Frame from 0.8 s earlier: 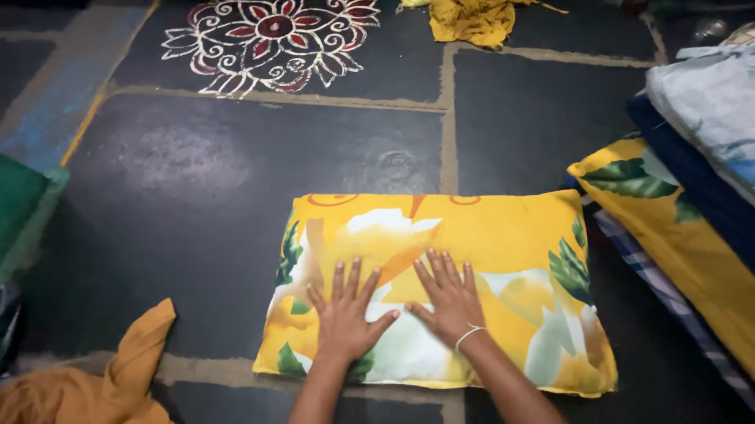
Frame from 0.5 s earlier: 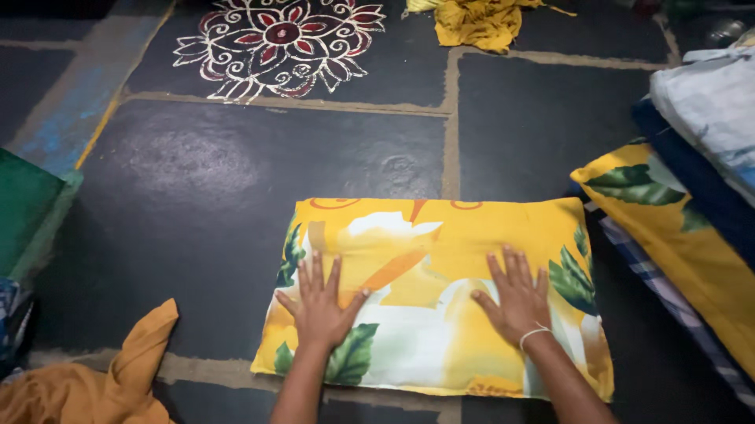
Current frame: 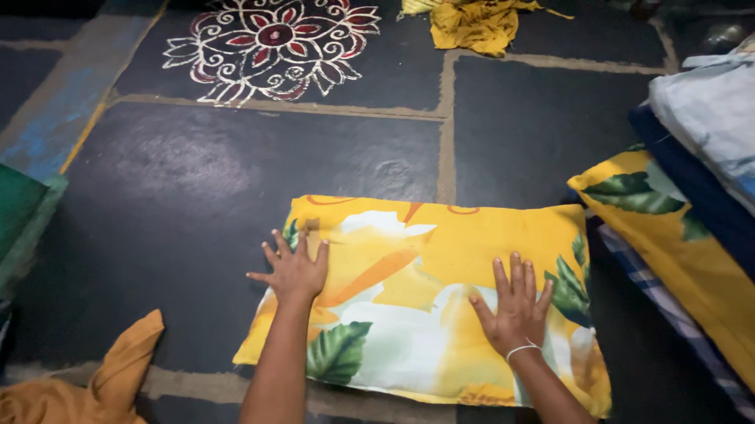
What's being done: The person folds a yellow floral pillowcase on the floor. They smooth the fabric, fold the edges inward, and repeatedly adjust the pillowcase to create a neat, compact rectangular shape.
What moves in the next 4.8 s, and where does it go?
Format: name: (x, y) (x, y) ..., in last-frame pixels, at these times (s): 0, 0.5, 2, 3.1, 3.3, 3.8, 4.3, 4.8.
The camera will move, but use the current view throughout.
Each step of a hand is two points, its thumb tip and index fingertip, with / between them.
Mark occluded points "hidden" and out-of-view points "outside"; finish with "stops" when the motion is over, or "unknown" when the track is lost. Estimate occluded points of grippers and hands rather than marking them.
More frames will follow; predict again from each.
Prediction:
left hand: (325, 243)/(302, 229) (497, 229)/(480, 203) (405, 287)/(378, 257) (393, 343)/(363, 306) (392, 338)/(362, 302) (390, 343)/(361, 306) (500, 296)/(478, 256) (390, 295)/(360, 258)
right hand: (474, 297)/(498, 261) (477, 297)/(500, 262) (483, 293)/(506, 260) (544, 331)/(565, 329) (441, 297)/(457, 272) (470, 329)/(486, 286) (507, 324)/(535, 284) (507, 326)/(534, 286)

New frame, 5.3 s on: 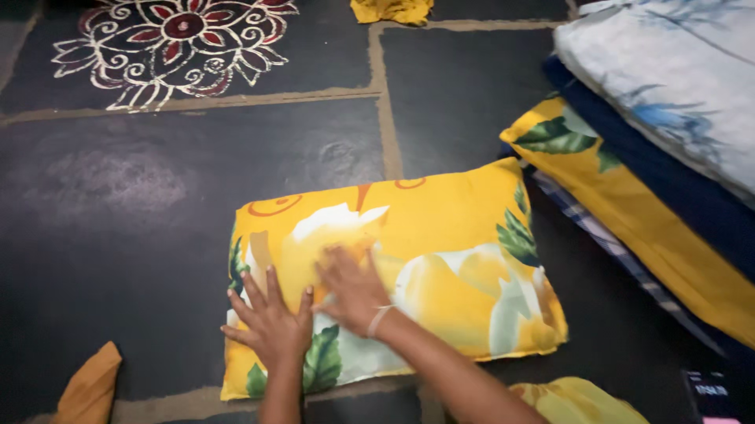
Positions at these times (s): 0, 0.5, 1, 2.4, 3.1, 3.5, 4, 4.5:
yellow floral pillow in its pillowcase: (389, 277) (389, 277) (389, 277) (382, 305) (382, 306) (381, 315) (369, 286) (361, 292)
left hand: (308, 290)/(268, 270) (309, 292)/(269, 270) (308, 290)/(265, 271) (197, 269)/(200, 279) (213, 251)/(206, 249) (228, 260)/(219, 260) (153, 397)/(162, 386) (370, 285)/(352, 250)
right hand: (331, 302)/(334, 257) (389, 229)/(403, 192) (527, 211)/(525, 215) (509, 189)/(509, 194) (514, 188)/(514, 198) (499, 213)/(502, 207) (592, 279)/(583, 276) (401, 273)/(403, 233)

